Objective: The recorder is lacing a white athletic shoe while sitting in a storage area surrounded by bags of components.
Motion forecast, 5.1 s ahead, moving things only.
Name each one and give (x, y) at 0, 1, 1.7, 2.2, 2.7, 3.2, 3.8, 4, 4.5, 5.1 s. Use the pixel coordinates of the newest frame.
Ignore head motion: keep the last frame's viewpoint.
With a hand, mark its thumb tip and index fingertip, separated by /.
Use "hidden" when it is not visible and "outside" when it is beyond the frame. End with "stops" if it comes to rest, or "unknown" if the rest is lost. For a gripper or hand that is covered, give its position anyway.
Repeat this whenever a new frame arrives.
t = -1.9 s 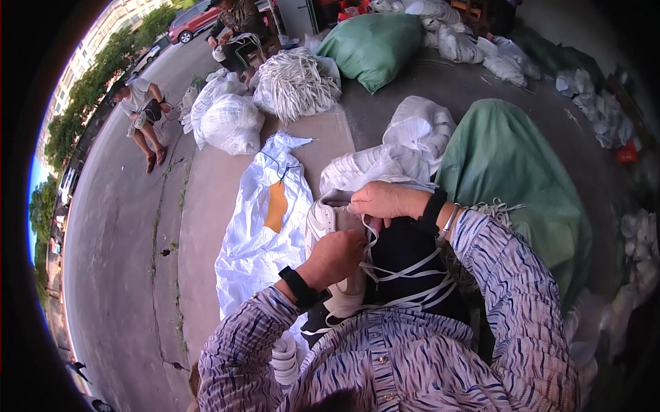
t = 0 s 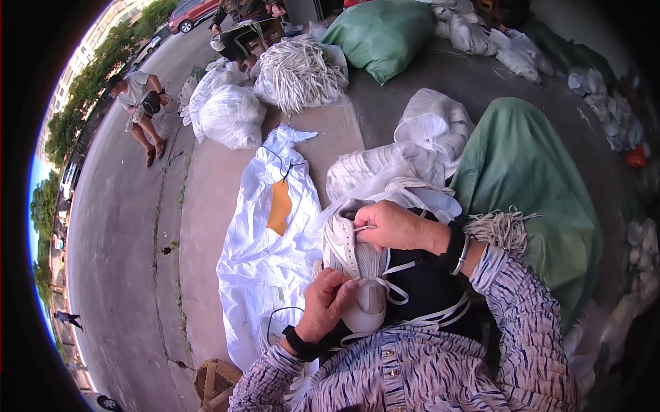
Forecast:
white athletic shoe: (354, 268) (358, 271) (353, 269) (359, 272) (362, 275) (364, 278) (357, 277) (365, 286) (372, 256) (373, 254)
white flat shoelace: (377, 280) (379, 282) (364, 277) (379, 270) (377, 265) (381, 275) (370, 227) (358, 218) (359, 230) (348, 220)
left hand: (350, 283)/(348, 285) (351, 281)/(348, 293) (351, 281)/(349, 286) (362, 271)/(362, 273) (366, 265)/(362, 249) (360, 277)/(366, 264) (355, 274)/(350, 264) (360, 226)/(356, 204) (361, 225)/(364, 231) (328, 214)/(332, 209)
right hand: (361, 222)/(361, 221) (382, 251)/(381, 258) (366, 271)/(361, 274) (376, 254)/(370, 260) (371, 266)/(365, 270) (372, 268)/(365, 264) (392, 163)/(393, 169) (376, 182)/(376, 187) (374, 214)/(377, 211) (367, 214)/(351, 210)

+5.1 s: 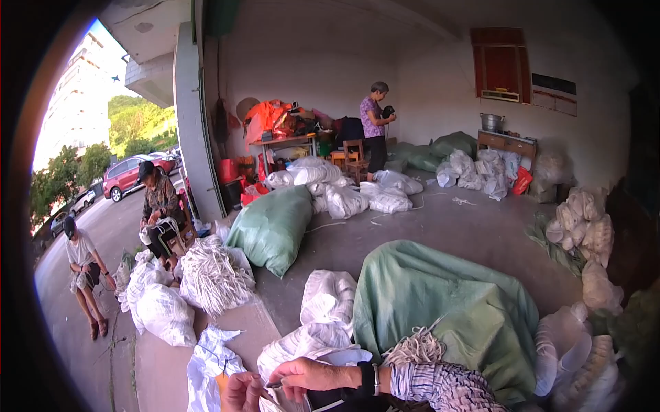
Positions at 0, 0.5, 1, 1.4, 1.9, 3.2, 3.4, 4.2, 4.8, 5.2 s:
white athletic shoe: (289, 400) outside outside outside (278, 397) outside outside outside outside outside
white flat shoelace: (270, 386) (262, 398) (264, 402) (272, 405) (283, 393) (350, 336) (372, 320) (322, 406) outside (313, 411)
left hand: (255, 384)/(256, 381) (248, 389)/(248, 390) (255, 395)/(256, 397) (264, 399)/(264, 403) outside/(282, 401) outside (293, 411)/(290, 398) (316, 403)/(320, 404) outside outside
right hand: (282, 381)/(272, 381) (258, 393)/(259, 400) (263, 400)/(270, 408) (270, 407)/outside (288, 382)/(291, 390) (366, 160)/(365, 155) (416, 137)/(406, 135) (327, 409)/(317, 407) outside outside

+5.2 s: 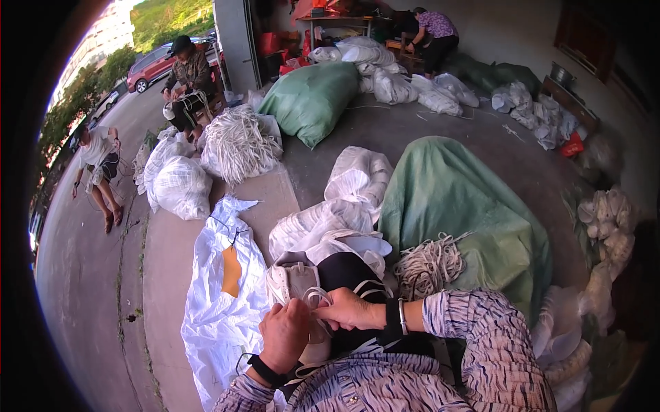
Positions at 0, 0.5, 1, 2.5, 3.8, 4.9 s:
white flat shoelace: (318, 301) (323, 307) (321, 299) (297, 235) (350, 275) (306, 308)
left hand: (305, 315)/(299, 311) (313, 317)/(311, 315) (313, 320)/(312, 315) (311, 335)/(291, 313) (306, 298)/(305, 299) (225, 292)/(233, 295)
right hand: (312, 314)/(322, 319) (320, 331)/(327, 329) (324, 316)/(329, 320) (294, 158)/(303, 174) (402, 256)/(411, 249) (335, 271)/(335, 268)

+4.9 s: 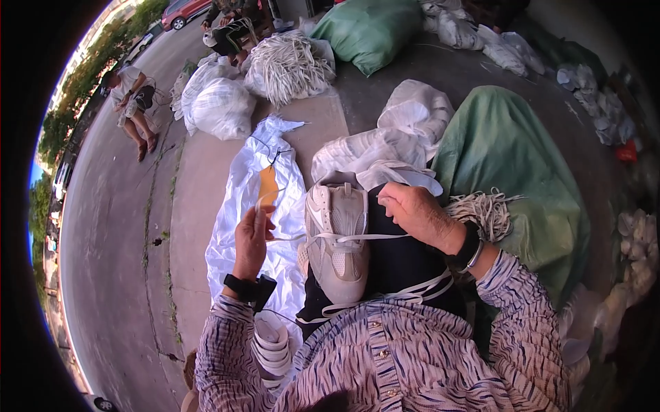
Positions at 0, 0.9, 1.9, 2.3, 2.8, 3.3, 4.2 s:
white athletic shoe: (338, 242) (339, 238) (342, 234) (344, 227) (339, 222) stops
white flat shoelace: (345, 238) (341, 243) (352, 242) (352, 237) (361, 243) stops
left hand: (256, 211)/(265, 215) (310, 232)/(313, 245) (329, 230)/(332, 235) (338, 238)/(346, 241) (341, 244)/(345, 243) (341, 243)/(346, 241) (340, 246)/(342, 246)
right hand: (386, 200)/(386, 197) (366, 242)/(368, 237) (372, 242)/(375, 238) (369, 244)/(372, 241) (366, 211)/(365, 219) (365, 213)/(360, 224) (363, 215)/(357, 224)

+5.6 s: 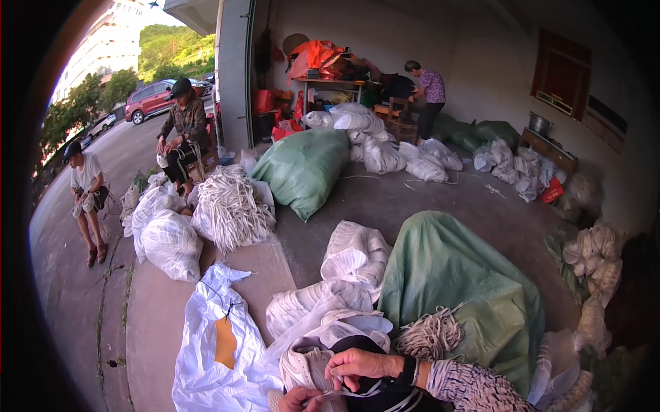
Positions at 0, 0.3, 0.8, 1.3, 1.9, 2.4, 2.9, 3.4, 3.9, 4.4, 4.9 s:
white athletic shoe: (311, 379) (310, 375) (308, 368) (317, 389) (321, 389) (320, 392) (321, 387) (314, 389) (314, 390) (317, 392) (320, 393)
white flat shoelace: (334, 391) (337, 389) (334, 381) (334, 394) (358, 386) (331, 400) (326, 383) (321, 391) (319, 395) (309, 405) (319, 407)
left hand: (319, 400)/(320, 400) (320, 400)/(321, 399) (319, 399)/(321, 400) (307, 395)/(307, 396) (313, 401)/(312, 402) (314, 402)/(314, 405) (316, 396)/(310, 399) (304, 395)/(301, 397) (307, 394)/(302, 396) (304, 397)/(300, 381) (312, 400)/(313, 390)
right hand: (332, 372)/(328, 379) (333, 374)/(329, 380) (333, 377)/(328, 382) (336, 374)/(331, 380) (381, 314)/(376, 318) (330, 385)/(331, 391) (321, 383)/(320, 383) (315, 385)/(309, 387) (317, 380)/(312, 382) (307, 390)/(304, 388) (317, 395)/(311, 389)

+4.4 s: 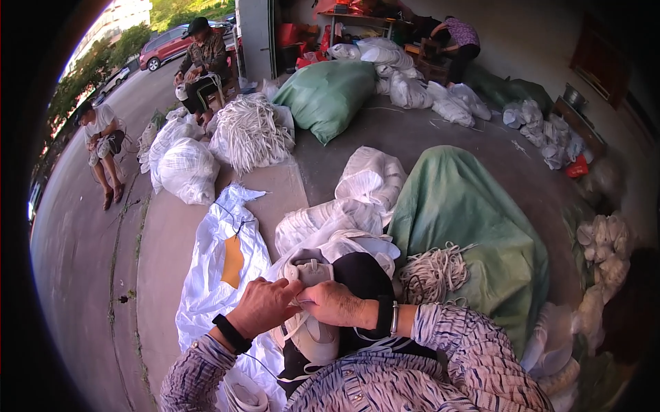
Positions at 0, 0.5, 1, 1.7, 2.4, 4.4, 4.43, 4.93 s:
white flat shoelace: (301, 319) (311, 323) (316, 285) (334, 302) (330, 310) (299, 292) (293, 292) (287, 302)
left hand: (298, 310)/(296, 290) (305, 313)/(307, 302) (324, 270)/(331, 263) (248, 293)/(247, 306) (295, 310)/(293, 307) (223, 258)/(232, 269) (207, 258)/(216, 269) (211, 290)/(208, 277)
right hand: (302, 302)/(300, 300) (311, 308)/(307, 302) (332, 225)/(330, 228) (439, 241)/(435, 243) (346, 323)/(348, 317) (354, 317)/(354, 315) (352, 319)/(352, 316) (342, 293)/(341, 278)

